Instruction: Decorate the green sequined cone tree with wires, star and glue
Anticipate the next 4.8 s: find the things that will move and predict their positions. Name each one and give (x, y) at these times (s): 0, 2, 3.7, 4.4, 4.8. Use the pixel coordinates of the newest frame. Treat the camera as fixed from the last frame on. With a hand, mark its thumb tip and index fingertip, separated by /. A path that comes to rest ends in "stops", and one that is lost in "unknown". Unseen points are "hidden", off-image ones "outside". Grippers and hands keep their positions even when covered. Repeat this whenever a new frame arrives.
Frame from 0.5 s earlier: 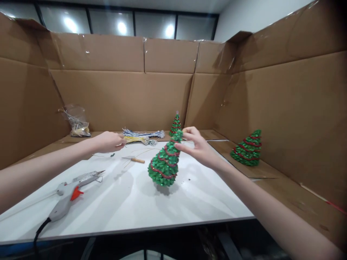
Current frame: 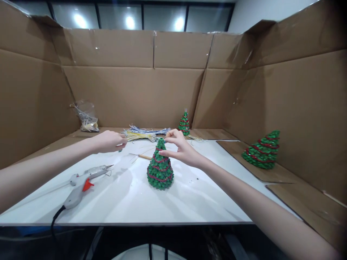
blue and white wire: hidden hidden (202, 130) (151, 116) (120, 136)
left hand: (123, 145)/(121, 148) (154, 133)/(153, 134) (150, 138)/(150, 136) (182, 99)/(184, 99) (166, 109)/(163, 118)
right hand: (159, 153)/(164, 150) (168, 135)/(171, 136) (220, 129)/(221, 130) (185, 97)/(187, 100) (165, 112)/(172, 115)

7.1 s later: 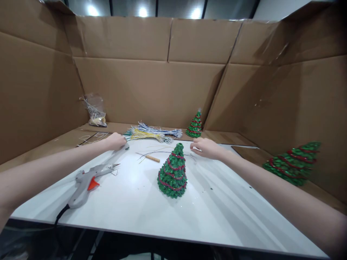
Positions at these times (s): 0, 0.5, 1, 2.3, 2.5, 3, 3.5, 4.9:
white hot glue gun: (87, 181) (87, 181) (87, 181) (82, 171) (84, 170) (114, 191) (121, 193) (123, 195)
small clear star: hidden (144, 147) (148, 198) (159, 187) (163, 181) (171, 186) (169, 189) (168, 192)
left hand: (122, 146)/(122, 147) (144, 152)/(146, 149) (138, 202)/(143, 190) (79, 182)/(81, 187) (90, 184)/(92, 187) (118, 211)/(125, 205) (122, 213)/(128, 210) (127, 206)/(118, 217)
right hand: (193, 149)/(193, 151) (185, 150)/(181, 152) (149, 200)/(153, 211) (160, 192)/(166, 199) (165, 185)/(167, 192) (171, 190)/(173, 196) (169, 192)/(175, 200) (167, 195)/(174, 202)

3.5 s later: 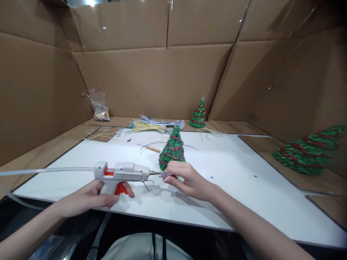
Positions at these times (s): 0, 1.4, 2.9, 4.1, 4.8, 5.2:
white hot glue gun: (117, 177) (119, 179) (101, 162) (105, 163) stops
blue and white wire: (162, 142) (162, 142) (162, 142) (162, 142) (180, 144) (184, 145)
small clear star: (165, 176) (165, 178) (201, 144) (209, 140) (213, 139) (210, 141)
left hand: (120, 195)/(128, 194) (126, 190)/(118, 200) (108, 171)/(109, 168) unknown
right hand: (165, 178)/(171, 185) (164, 180)/(170, 188) (204, 145)/(199, 155) (212, 137)/(206, 147) (213, 137)/(207, 147) (210, 139)/(206, 149)

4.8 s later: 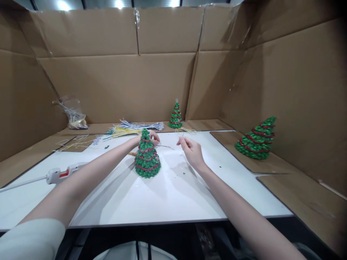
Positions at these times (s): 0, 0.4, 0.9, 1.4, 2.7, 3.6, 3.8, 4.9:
blue and white wire: (157, 146) (161, 147) (148, 126) (108, 119) (147, 165) (144, 164) stops
small clear star: (181, 139) (180, 141) (180, 139) (176, 141) (163, 166) (160, 167) stops
left hand: (161, 141)/(159, 140) (168, 148)/(168, 146) (160, 118)/(158, 119) (103, 74)/(102, 81) (146, 161)/(147, 166) (148, 165)/(148, 171) stops
right hand: (181, 137)/(178, 146) (178, 139)/(178, 148) (178, 139)/(177, 148) (178, 139)/(175, 146) (163, 161)/(169, 178) (159, 163)/(166, 178) (158, 164)/(165, 179) (155, 165)/(163, 178)

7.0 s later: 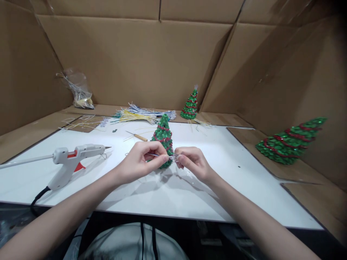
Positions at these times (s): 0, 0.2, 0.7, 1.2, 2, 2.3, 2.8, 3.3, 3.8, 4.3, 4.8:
blue and white wire: (156, 155) (155, 154) (158, 154) (163, 158) (162, 157) (161, 156) (161, 157) (159, 154) (159, 157) (159, 153) (205, 104)
small clear star: (177, 159) (177, 158) (177, 158) (177, 158) (178, 157) (178, 157) (180, 156) (182, 154) (177, 156) (176, 152) (262, 110)
left hand: (170, 156)/(165, 163) (169, 156)/(165, 162) (169, 157)/(169, 159) (167, 159)/(171, 155) (169, 161)/(165, 164) (168, 159)/(164, 164) (167, 161)/(164, 166) (169, 161)/(169, 158) (168, 157)/(166, 163) (169, 154)/(168, 159) (158, 121)/(157, 126)
right hand: (177, 156)/(182, 170) (178, 155)/(181, 170) (179, 153)/(181, 168) (175, 160)/(175, 164) (177, 158)/(176, 162) (178, 158)/(177, 162) (182, 153)/(180, 161) (186, 150)/(184, 160) (177, 152)/(174, 161) (178, 149)/(174, 157) (283, 97)/(252, 114)

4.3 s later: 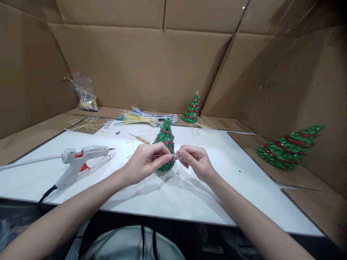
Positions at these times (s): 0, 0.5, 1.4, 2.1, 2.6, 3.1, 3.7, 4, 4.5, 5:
blue and white wire: (162, 156) (206, 111) (200, 70) (189, 108) (189, 153) (153, 152) (146, 145) (141, 141) (137, 138) (137, 134)
small clear star: (178, 155) (258, 118) (231, 114) (191, 118) (181, 124) (179, 127) stops
left hand: (171, 157)/(170, 162) (162, 125)/(160, 130) (162, 106)/(162, 108) (168, 113)/(170, 115) (163, 113)/(172, 115) (160, 113)/(166, 119) (165, 111)/(175, 113) (166, 111)/(173, 116) (163, 113)/(165, 120) (167, 112)/(166, 119)
right hand: (180, 152)/(176, 160) (276, 107)/(249, 121) (237, 105)/(223, 115) (186, 110)/(191, 124) (177, 126)/(174, 127) (171, 129)/(163, 128) (170, 129)/(166, 131) (170, 129)/(168, 132) (170, 130)/(164, 132) (169, 130)/(164, 132)

